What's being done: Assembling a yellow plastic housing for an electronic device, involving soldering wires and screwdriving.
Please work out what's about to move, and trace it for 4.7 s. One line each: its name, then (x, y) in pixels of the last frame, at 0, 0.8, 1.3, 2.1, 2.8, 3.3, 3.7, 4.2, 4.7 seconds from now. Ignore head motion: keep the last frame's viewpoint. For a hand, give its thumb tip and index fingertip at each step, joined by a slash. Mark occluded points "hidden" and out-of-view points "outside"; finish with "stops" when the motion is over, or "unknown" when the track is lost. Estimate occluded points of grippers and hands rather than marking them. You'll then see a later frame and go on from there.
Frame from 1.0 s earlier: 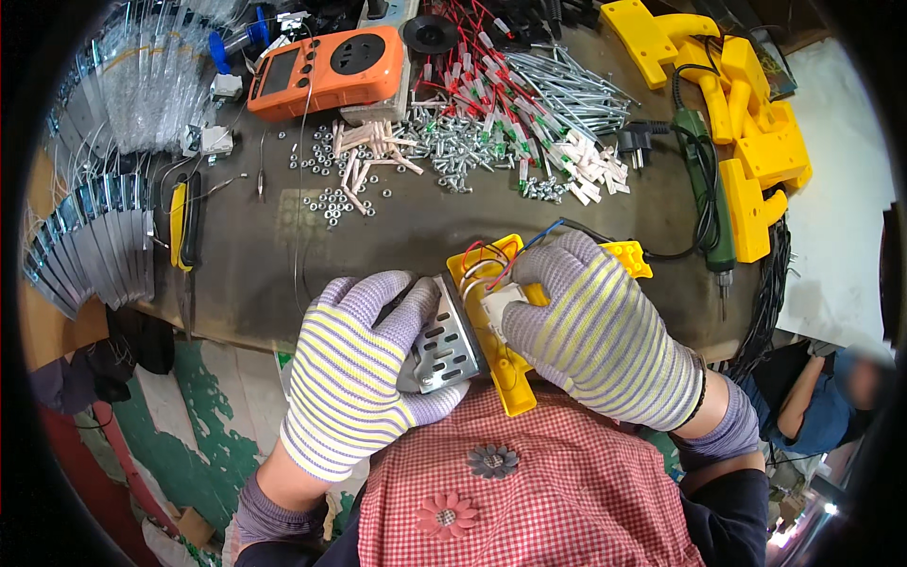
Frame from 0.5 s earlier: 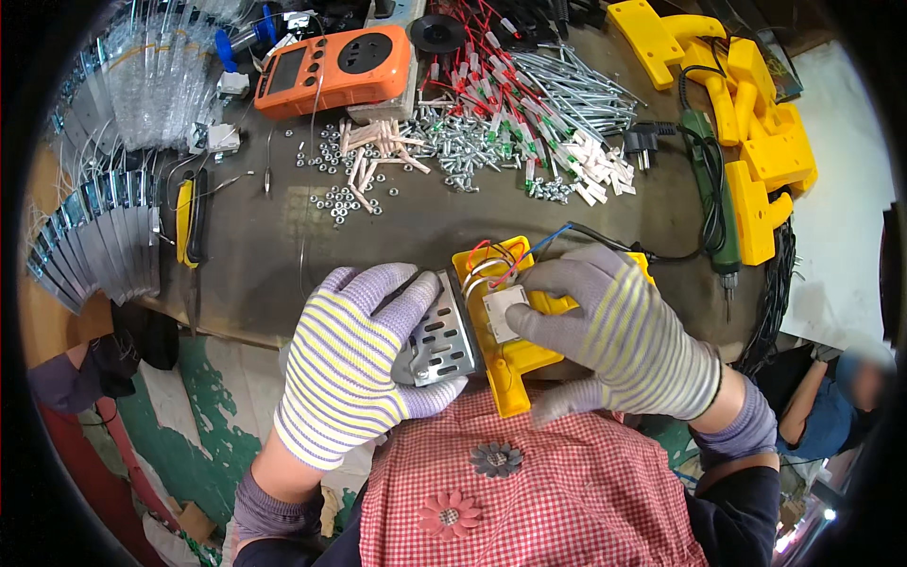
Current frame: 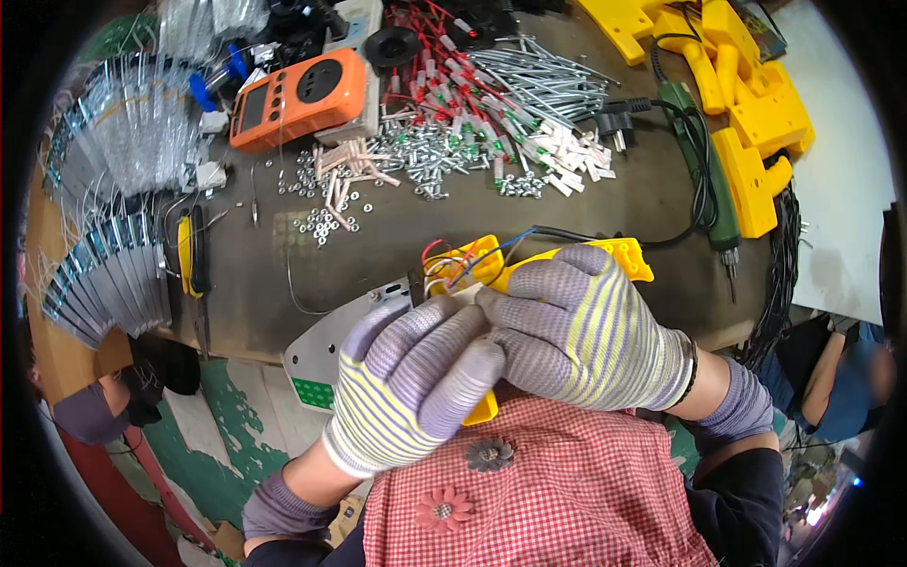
yellow plastic housing with handle: (489, 283) (504, 313) (500, 314) (502, 313) (513, 307) (514, 309) (517, 302) stops
perforated metal base plate: (340, 340) (340, 340) (340, 340) (424, 372) (434, 378) stops
white ceramic thermostat with wires: (466, 296) (461, 310) (461, 317) hidden hidden hidden hidden hidden hidden
green electric screwdriver: (704, 167) (704, 167) (704, 167) (692, 158) (781, 129) (732, 96) (755, 312) (538, 551) (558, 515)
left hand: (471, 378)/(501, 341) (483, 346)/(492, 330) (442, 371)/(478, 340) (463, 317)/(432, 214) (477, 307)/(443, 210) (476, 313)/(444, 209) (484, 312)/(454, 220) (493, 302)/(457, 203) (491, 297)/(459, 209)
right hand: (508, 368)/(496, 344) (577, 316)/(582, 270) (572, 319)/(581, 277) (699, 216)/(709, 150) (820, 129)/(731, 5) (729, 95)/(666, 9) unknown

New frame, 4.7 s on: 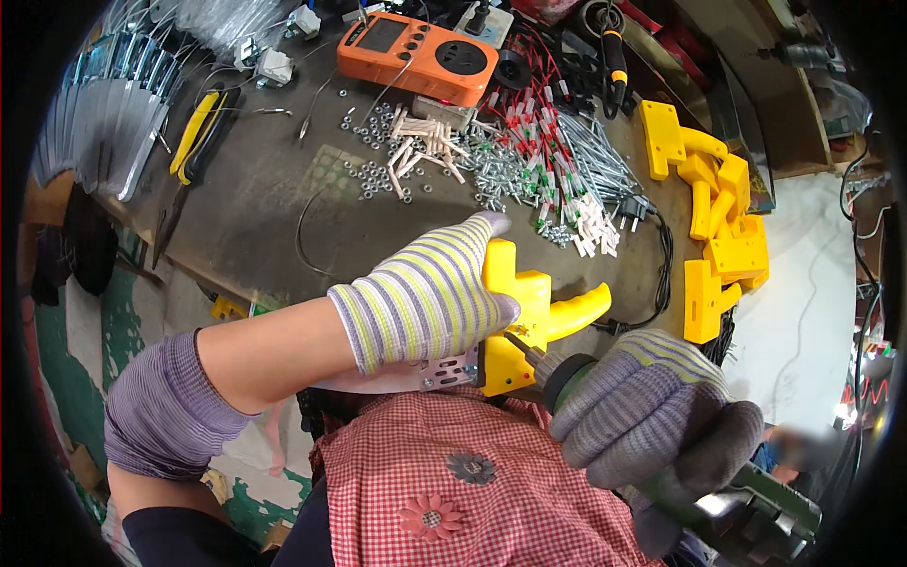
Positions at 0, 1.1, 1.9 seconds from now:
yellow plastic housing with handle: (526, 320) (527, 323) (531, 345)
perforated metal base plate: (434, 373) (314, 329) (314, 329)
green electric screwdriver: (659, 451) (721, 324) (756, 376)
left hand: (504, 313)/(493, 228) (501, 298)/(514, 211) (551, 292)/(568, 271)
right hand: (730, 481)/(641, 498) (707, 391)/(722, 252) (784, 467)/(841, 351)

